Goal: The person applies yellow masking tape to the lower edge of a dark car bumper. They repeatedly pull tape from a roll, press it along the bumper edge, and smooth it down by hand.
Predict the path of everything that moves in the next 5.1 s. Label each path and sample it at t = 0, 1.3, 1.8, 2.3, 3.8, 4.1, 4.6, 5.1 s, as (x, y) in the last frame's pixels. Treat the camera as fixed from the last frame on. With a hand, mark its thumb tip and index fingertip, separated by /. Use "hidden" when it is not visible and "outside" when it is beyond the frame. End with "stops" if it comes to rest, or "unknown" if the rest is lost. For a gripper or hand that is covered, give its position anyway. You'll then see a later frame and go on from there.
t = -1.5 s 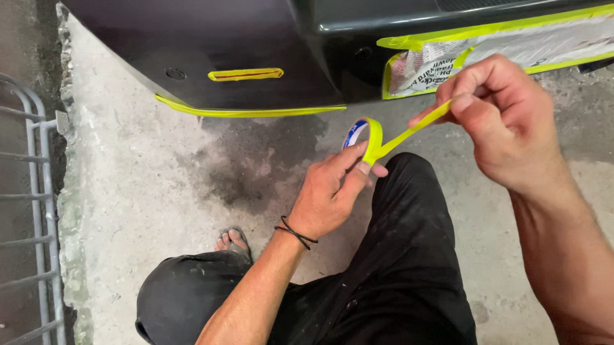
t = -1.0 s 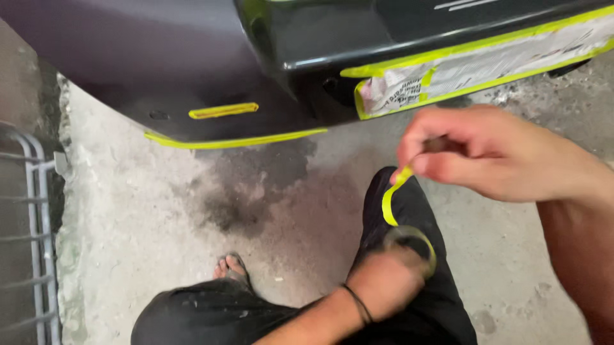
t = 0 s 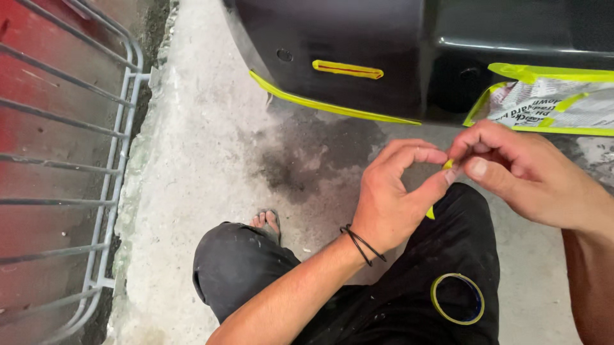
strip of yellow masking tape: (443, 177) (387, 107) (347, 76) (346, 75) (348, 69) stops
left hand: (450, 178)/(443, 159) (368, 104)/(371, 98) (320, 73)/(319, 70) (321, 67)/(321, 64) (322, 69)/(322, 69) (323, 69)/(321, 68) (318, 70)/(317, 69) (321, 69)/(329, 79)
right hand: (469, 164)/(456, 152) (403, 116)/(396, 125) (353, 79)/(369, 82) (353, 79)/(367, 81) (360, 72)/(367, 77) (360, 70)/(369, 74) (357, 71)/(365, 77) (357, 70)/(367, 79)

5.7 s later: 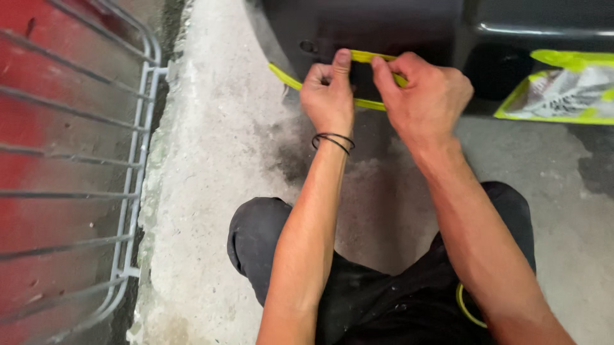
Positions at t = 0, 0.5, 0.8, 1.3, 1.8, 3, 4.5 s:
strip of yellow masking tape: (367, 58) (371, 58) (378, 62) (378, 60) (379, 60) (403, 63) (419, 67)
left hand: (344, 49)/(342, 79) (347, 52)/(360, 74) (350, 53)/(369, 76) (355, 56)/(375, 80) (399, 63)/(387, 84) (372, 62)/(367, 64) (385, 64)/(367, 69)
right hand: (379, 60)/(391, 70) (377, 59)/(391, 68) (393, 83)/(402, 83) (416, 67)/(421, 76) (416, 68)/(418, 78) (388, 84)/(371, 77) (386, 84)/(364, 78)

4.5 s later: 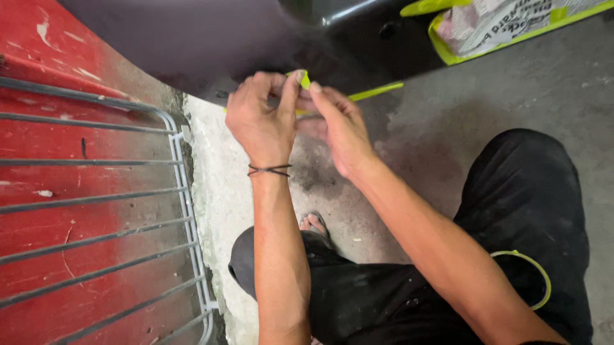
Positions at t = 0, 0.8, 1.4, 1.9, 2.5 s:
strip of yellow masking tape: (301, 78) (297, 74) (288, 78) stops
small scrap of yellow tape: hidden hidden hidden (380, 146) (391, 159)
left hand: (299, 75)/(284, 88) (292, 81)/(269, 95) (285, 84)/(270, 94) (306, 84)/(300, 83) (280, 103)/(285, 98)
right hand: (316, 87)/(297, 90) (298, 89)/(289, 94) (225, 199)/(212, 195) (378, 147)/(379, 145) (393, 156)/(390, 155)

